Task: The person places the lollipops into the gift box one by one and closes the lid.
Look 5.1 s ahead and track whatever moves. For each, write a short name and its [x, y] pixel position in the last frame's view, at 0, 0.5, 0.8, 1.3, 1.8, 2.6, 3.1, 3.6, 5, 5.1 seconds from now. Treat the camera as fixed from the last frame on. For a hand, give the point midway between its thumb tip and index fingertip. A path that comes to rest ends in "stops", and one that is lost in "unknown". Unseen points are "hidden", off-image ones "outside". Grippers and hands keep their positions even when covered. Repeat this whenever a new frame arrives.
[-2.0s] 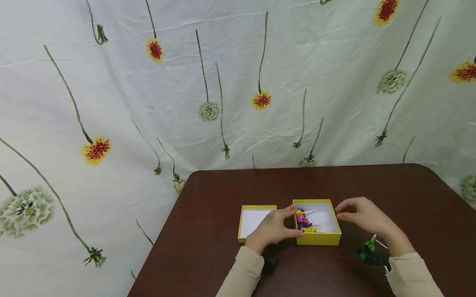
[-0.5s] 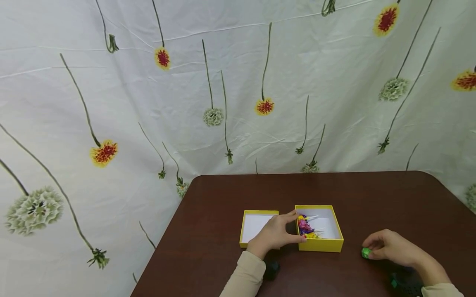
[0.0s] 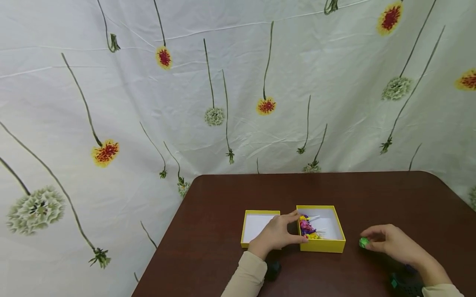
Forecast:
green lollipop: [364, 243] [349, 224] [336, 219] [325, 217] [312, 226] [305, 230] stops
right hand: [352, 240] [336, 223] [325, 219] [313, 216] [301, 225] [296, 229] [301, 227] [334, 212] [391, 265] [390, 265]

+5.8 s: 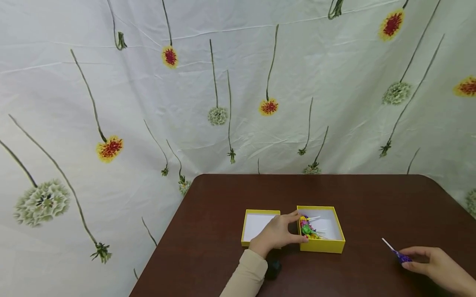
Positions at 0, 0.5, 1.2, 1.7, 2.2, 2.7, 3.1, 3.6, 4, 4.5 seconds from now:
purple lollipop: [403, 258] [392, 242] [374, 223] [362, 215] [344, 213] [325, 210] [313, 210] [304, 212] stops
right hand: [387, 258] [378, 243] [361, 220] [345, 215] [329, 214] [312, 210] [300, 210] [294, 212] stops

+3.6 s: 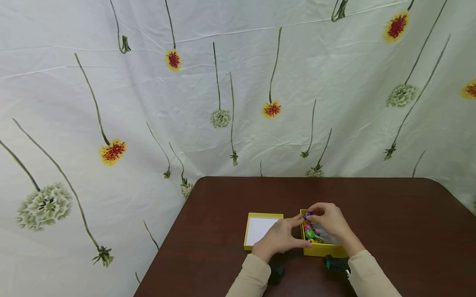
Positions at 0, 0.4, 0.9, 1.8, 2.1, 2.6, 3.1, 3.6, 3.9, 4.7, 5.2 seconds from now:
yellow gift box lid: [263, 230] [263, 230] [263, 230] [263, 230] [265, 232] [263, 233] [264, 232] [268, 225] [271, 219] [300, 205] [310, 201]
left hand: [299, 228] [299, 228] [299, 229] [268, 219] [246, 225] [242, 233] [245, 236] [247, 226] [248, 213] [272, 206] [278, 200]
right hand: [297, 215] [297, 216] [299, 216] [283, 218] [266, 236] [265, 237] [267, 238] [269, 227] [277, 218] [313, 193] [320, 196]

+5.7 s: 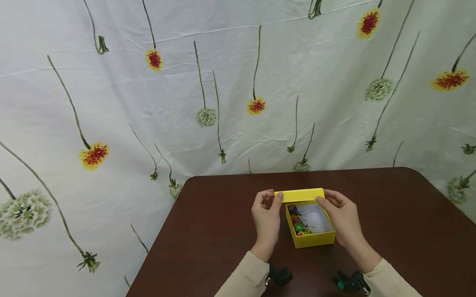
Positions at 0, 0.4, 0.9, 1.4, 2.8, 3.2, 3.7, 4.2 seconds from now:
yellow gift box lid: [300, 196] [303, 199] [309, 208] [310, 213] [312, 214] [311, 216] [311, 218] [311, 221]
yellow gift box base: [310, 224] [310, 224] [310, 224] [310, 224] [310, 224] [315, 232] [313, 234] [313, 236]
left hand: [270, 193] [274, 198] [283, 213] [286, 219] [292, 226] [288, 226] stops
right hand: [309, 192] [311, 198] [316, 210] [317, 215] [320, 216] [319, 220] [318, 226] [318, 230]

